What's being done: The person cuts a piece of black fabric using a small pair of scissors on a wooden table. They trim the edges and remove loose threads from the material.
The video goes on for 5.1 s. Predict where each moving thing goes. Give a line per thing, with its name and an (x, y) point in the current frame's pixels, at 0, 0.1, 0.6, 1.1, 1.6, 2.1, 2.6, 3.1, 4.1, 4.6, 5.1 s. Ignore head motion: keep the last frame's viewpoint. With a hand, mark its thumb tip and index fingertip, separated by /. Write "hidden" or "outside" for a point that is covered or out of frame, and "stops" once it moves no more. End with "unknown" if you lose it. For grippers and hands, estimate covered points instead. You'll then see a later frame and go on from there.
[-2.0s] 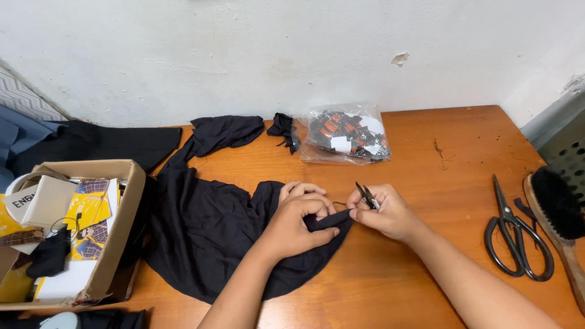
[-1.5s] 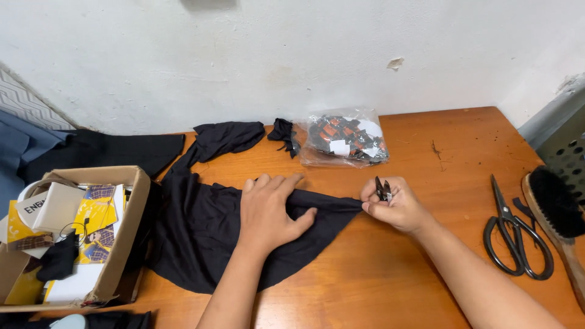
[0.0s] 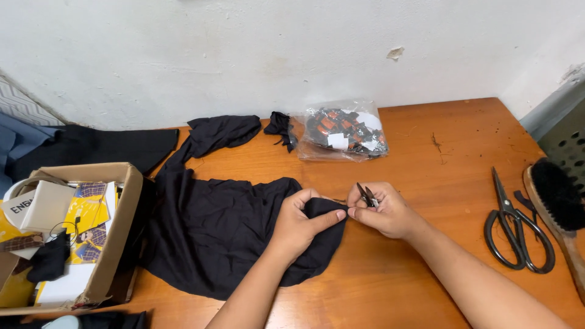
small thread snips: (367, 196) (367, 195) (350, 200) (347, 203) (346, 204) (346, 205) (343, 208) (343, 209) (341, 213) (339, 214) (351, 194)
right hand: (353, 214)/(350, 211) (352, 214)/(350, 211) (353, 185)/(366, 214) (353, 185)/(378, 215) (352, 185)/(378, 214) (352, 185)/(379, 215) (349, 187)/(377, 217) (349, 190)/(376, 218) (346, 195)/(360, 223) (346, 195)/(352, 224) (361, 184)/(347, 205)

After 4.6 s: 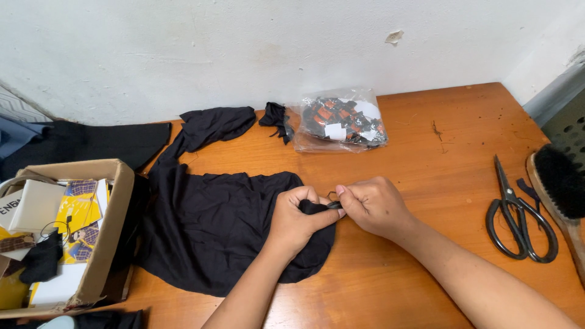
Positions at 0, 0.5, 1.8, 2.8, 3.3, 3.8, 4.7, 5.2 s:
large black fabric piece: (230, 229) (232, 229) (235, 228) (234, 230) (232, 235) (273, 253) (292, 274) (306, 280)
small thread snips: (336, 206) (349, 185) (360, 164) (343, 202) (356, 193) (484, 325) outside outside
left hand: (340, 213)/(313, 215) (341, 206)/(313, 213) (321, 197)/(294, 208) (329, 209)/(297, 213) (327, 202)/(299, 206) (351, 265)/(350, 239) outside/(417, 302) outside/(471, 324)
right hand: (343, 186)/(350, 216) (359, 174)/(345, 197) (354, 165)/(350, 180) (346, 193)/(365, 213) (340, 209)/(347, 211) (460, 324)/(452, 326) outside outside

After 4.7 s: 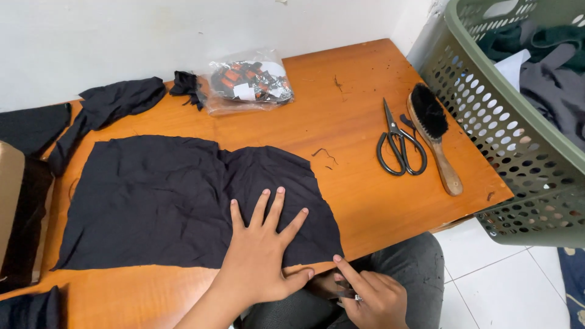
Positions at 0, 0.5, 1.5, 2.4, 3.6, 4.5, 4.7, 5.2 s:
large black fabric piece: (197, 205) (204, 202) (207, 198) (214, 192) (217, 189) (221, 190) stops
small thread snips: (350, 293) (374, 278) (365, 280) (362, 280) (361, 276) stops
left hand: (311, 275)/(303, 210) (334, 247)/(337, 214) (344, 261)/(345, 252) (340, 251)/(343, 242) (341, 251)/(346, 242) stops
right hand: (346, 281)/(339, 257) (366, 287)/(356, 273) (372, 263)/(353, 284) stops

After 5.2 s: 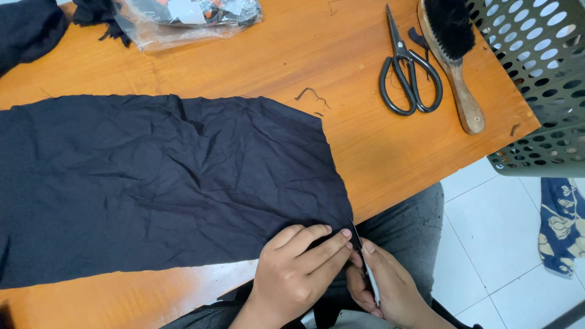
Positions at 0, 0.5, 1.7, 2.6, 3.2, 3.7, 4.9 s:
large black fabric piece: (165, 185) (167, 183) (175, 184) stops
left hand: (343, 253)/(350, 243) (344, 252)/(350, 242) (350, 253)/(352, 253) (350, 259)/(355, 253) (349, 260)/(356, 253) (349, 259)/(356, 253) (350, 264)/(357, 258)
right hand: (371, 242)/(356, 267) (370, 242)/(353, 267) (369, 242)/(353, 270) (369, 241)/(355, 281) (370, 240)/(353, 273) (370, 241)/(355, 281) (368, 241)/(349, 265)

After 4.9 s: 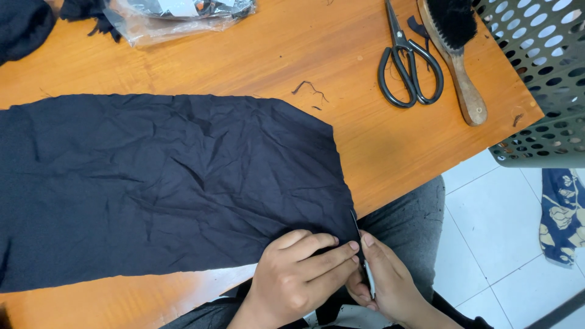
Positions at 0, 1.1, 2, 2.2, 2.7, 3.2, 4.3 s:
small thread snips: (364, 254) (365, 250) (369, 251) (383, 253) (364, 257) (367, 256) (365, 249)
left hand: (348, 263)/(355, 257) (357, 271)/(357, 267) (351, 264)/(356, 262) (350, 259)/(353, 257) (349, 261)/(348, 254) (347, 259)/(344, 257) (355, 276)/(353, 271)
right hand: (368, 237)/(349, 261) (367, 233)/(339, 247) (376, 234)/(352, 252) (391, 230)/(374, 255) (367, 243)/(338, 257) (374, 240)/(352, 262) (366, 237)/(345, 248)

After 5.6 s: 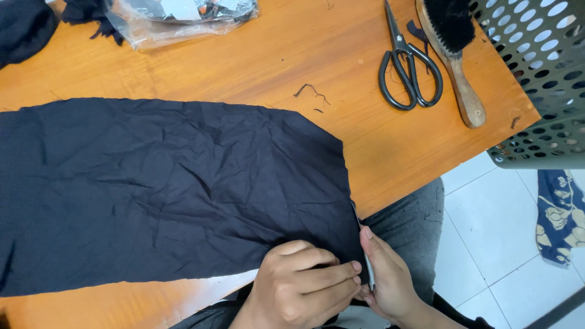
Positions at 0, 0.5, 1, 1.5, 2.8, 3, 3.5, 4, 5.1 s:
small thread snips: (364, 247) (365, 247) (365, 249) (364, 249) (364, 246) (365, 247) (365, 248) (371, 245) (376, 257)
left hand: (358, 283)/(358, 280) (356, 279)/(356, 275) (356, 280)/(357, 277) (355, 284)/(357, 278) (355, 287)/(355, 282) (354, 286)/(356, 280) (355, 287)/(355, 283) (354, 279)/(355, 278) (348, 271)/(345, 269)
right hand: (368, 234)/(337, 232) (371, 236)/(352, 257) (371, 236)/(354, 265) (370, 237)/(353, 254) (370, 235)/(352, 253) (372, 238)/(352, 250) (368, 237)/(351, 253) (380, 229)/(360, 247) (382, 235)/(366, 264)

